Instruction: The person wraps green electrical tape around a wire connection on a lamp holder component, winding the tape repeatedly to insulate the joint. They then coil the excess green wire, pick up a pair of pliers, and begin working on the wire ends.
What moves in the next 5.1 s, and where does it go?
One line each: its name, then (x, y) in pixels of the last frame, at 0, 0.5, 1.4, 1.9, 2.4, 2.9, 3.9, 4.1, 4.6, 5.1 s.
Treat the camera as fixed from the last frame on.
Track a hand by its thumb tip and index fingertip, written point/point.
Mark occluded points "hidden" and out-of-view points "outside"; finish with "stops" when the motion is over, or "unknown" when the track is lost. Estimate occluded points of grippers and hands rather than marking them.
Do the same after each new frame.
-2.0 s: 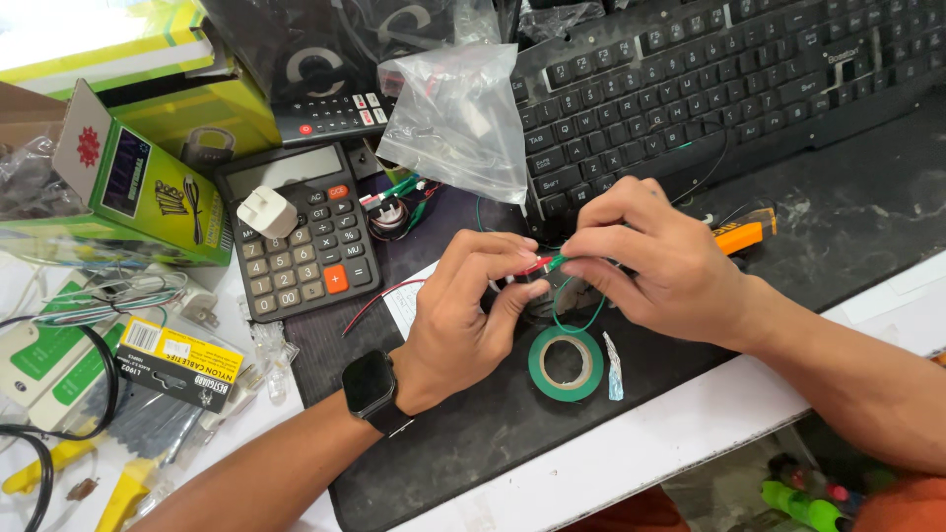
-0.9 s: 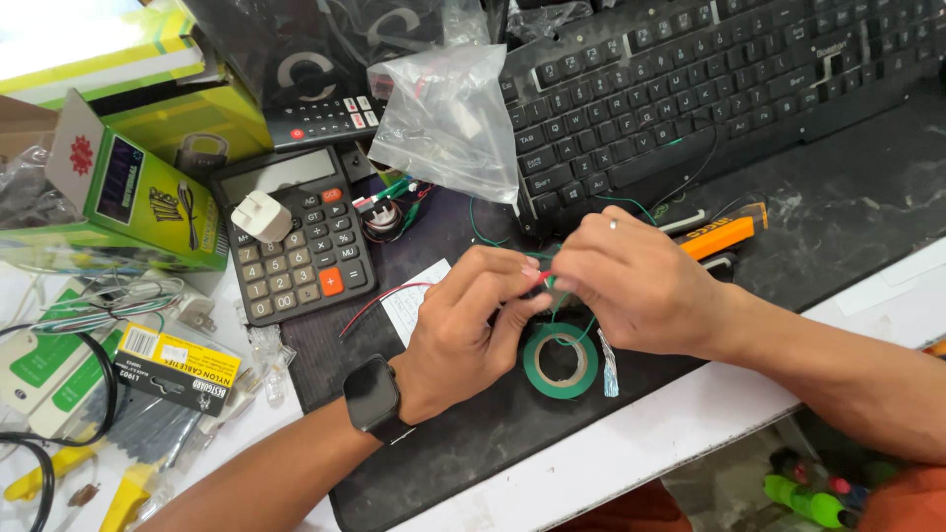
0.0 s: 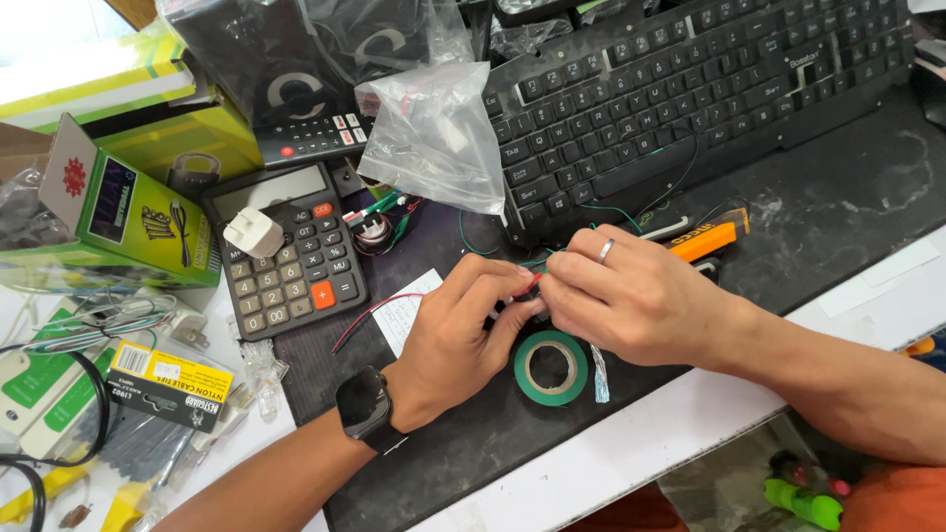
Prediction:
left hand: (537, 307)/(523, 283) (534, 317)/(537, 291) (543, 309)/(530, 281) (544, 312)/(527, 284) (543, 314)/(526, 295) (526, 321)/(540, 303) (523, 287)/(510, 255) (524, 291)/(514, 259) (522, 294)/(517, 274) (523, 306)/(525, 297)
right hand: (557, 309)/(548, 284) (566, 299)/(570, 291) (569, 294)/(567, 279) (561, 307)/(544, 280) (554, 310)/(560, 291) (558, 298)/(573, 290) (552, 285)/(544, 259) (552, 294)/(553, 263) (555, 290)/(559, 273) (551, 307)/(562, 301)

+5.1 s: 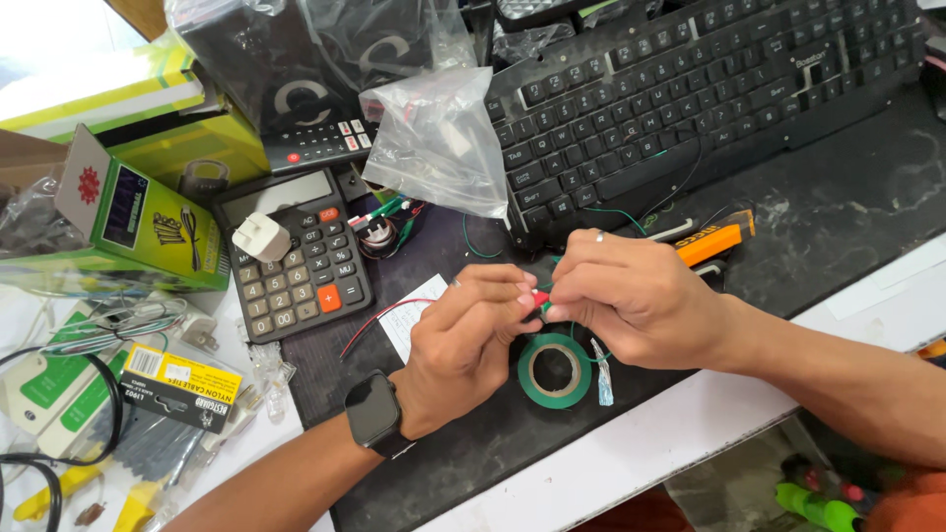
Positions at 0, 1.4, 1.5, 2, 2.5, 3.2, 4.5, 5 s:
lamp holder with green wires: (532, 300) (538, 312) (538, 313) (537, 310) (498, 287) (514, 293) (528, 311) (531, 316)
left hand: (527, 309)/(529, 300) (538, 326)/(528, 320) (536, 327)/(529, 320) (538, 327)/(528, 318) (519, 292)/(506, 269) (530, 302)/(518, 277) (524, 302)/(537, 277) (521, 303)/(518, 281)
right hand: (555, 310)/(566, 304) (555, 323)/(564, 314) (552, 328)/(565, 318) (546, 328)/(563, 313) (547, 287)/(549, 269) (554, 300)/(565, 281) (550, 315)/(548, 272) (546, 323)/(528, 264)

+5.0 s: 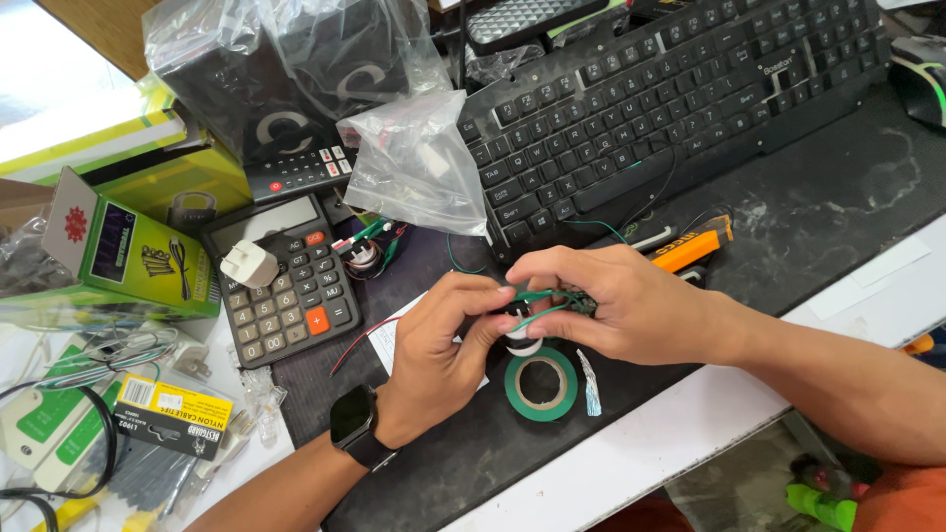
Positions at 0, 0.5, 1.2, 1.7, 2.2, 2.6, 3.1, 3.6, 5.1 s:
lamp holder with green wires: (520, 328) (500, 314) (460, 306) (461, 310) (460, 309) (464, 311) (469, 313) (486, 318) (493, 326)
left hand: (510, 316)/(506, 294) (497, 303)/(495, 275) (481, 294)/(479, 303) (486, 296)/(477, 298) (480, 291)/(477, 297) (493, 301)/(476, 300) (495, 302)/(481, 298) (517, 319)/(495, 296) (511, 317)/(493, 309)
right hand: (536, 335)/(515, 277) (537, 327)/(518, 289) (535, 306)/(529, 302) (534, 309)/(529, 297) (534, 309)/(528, 298) (534, 310)/(528, 299) (526, 320)/(520, 309) (520, 325)/(525, 312) (523, 340)/(525, 330)

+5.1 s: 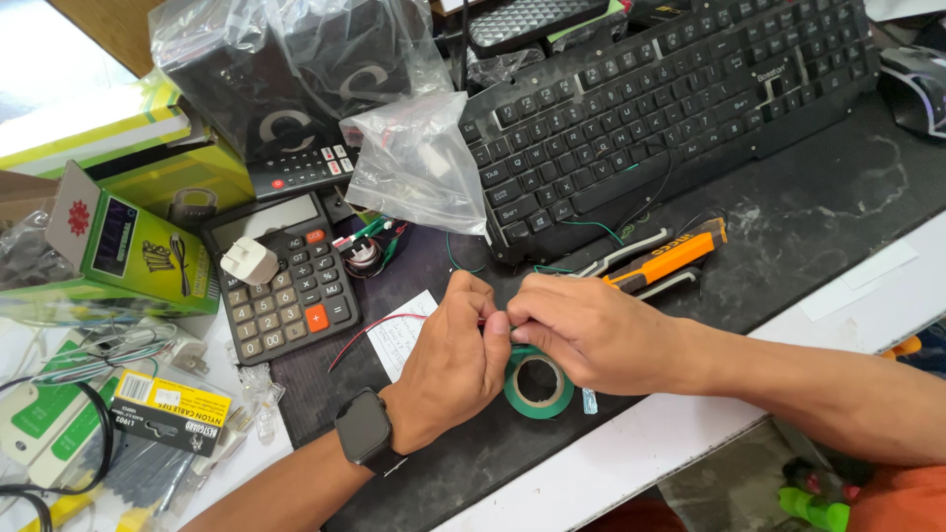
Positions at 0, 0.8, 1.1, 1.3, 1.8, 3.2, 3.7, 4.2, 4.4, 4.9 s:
lamp holder with green wires: (491, 325) (505, 342) (505, 346) (503, 345) (473, 307) (456, 303) (465, 315) (477, 315) (488, 341) (472, 320)
left hand: (509, 316)/(491, 309) (553, 385)/(505, 318) (554, 394)/(507, 321) (553, 388)/(508, 317) (486, 320)/(473, 284) (493, 295)/(487, 284) (502, 308)/(491, 298) (517, 304)/(513, 293) (511, 304)/(511, 316) (495, 278)/(495, 286)
right hand: (521, 339)/(523, 329) (520, 346)/(530, 341) (519, 350)/(531, 345) (512, 345)/(526, 340) (525, 328)/(518, 276) (591, 255)/(582, 234) (530, 302)/(524, 286) (560, 307)/(530, 298) (548, 318)/(553, 307) (592, 308)/(532, 270)

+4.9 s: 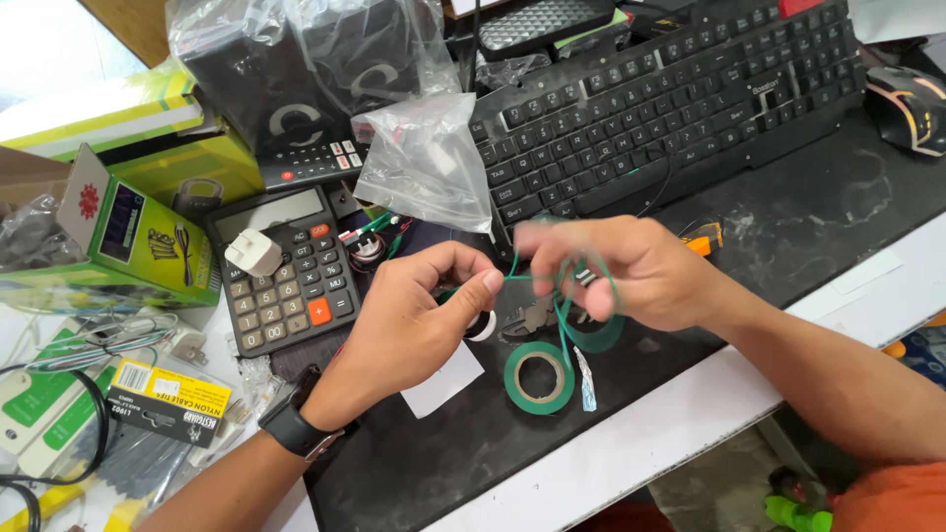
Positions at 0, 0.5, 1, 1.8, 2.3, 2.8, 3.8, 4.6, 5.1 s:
lamp holder with green wires: (473, 318) (492, 336) (439, 292) (500, 345) (489, 357) (485, 357) (490, 343) (496, 341) (506, 358)
left hand: (496, 277)/(496, 285) (515, 308)/(513, 300) (461, 268)/(452, 261) (501, 318)/(499, 325) (490, 327)/(486, 335) (489, 323)/(482, 331) (505, 335)/(493, 333) (505, 315)/(498, 310) (513, 312)/(535, 296)
right hand: (592, 307)/(533, 269) (540, 314)/(508, 279) (620, 276)/(613, 278) (544, 332)/(537, 309) (558, 292)/(547, 296) (555, 339)/(543, 348) (589, 388)/(550, 364) (641, 347)/(571, 331) (596, 261)/(563, 295)

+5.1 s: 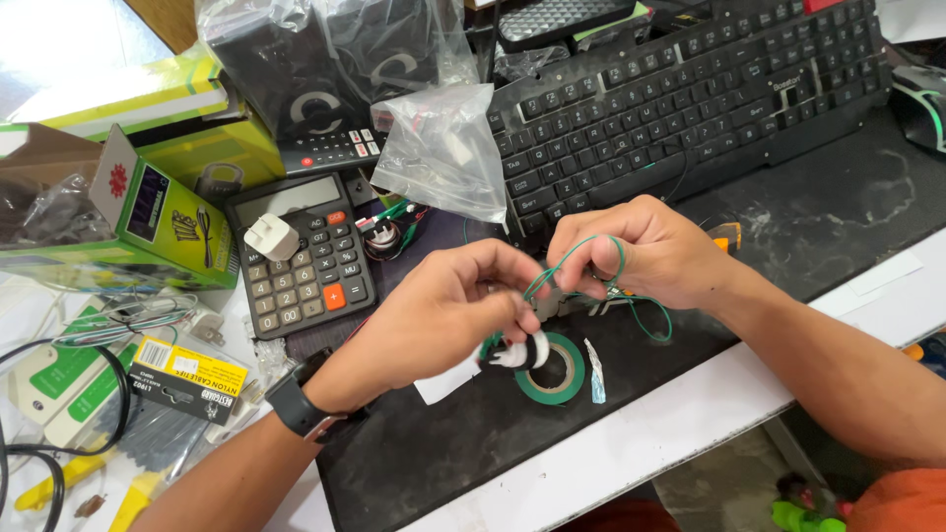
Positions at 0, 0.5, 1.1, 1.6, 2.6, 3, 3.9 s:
lamp holder with green wires: (516, 349) (482, 297) (478, 343) (484, 329) (494, 324) (559, 267) (561, 260)
left hand: (524, 303)/(546, 288) (518, 286)/(512, 285) (520, 295)/(524, 311) (515, 280)/(519, 300) (521, 315)/(514, 294) (552, 271)/(558, 248) (574, 246)/(570, 204)
right hand: (608, 254)/(574, 288) (662, 279)/(596, 301) (565, 284)/(549, 281) (599, 357)/(532, 302) (544, 304)/(542, 294) (590, 246)/(580, 240) (755, 145)/(779, 133)

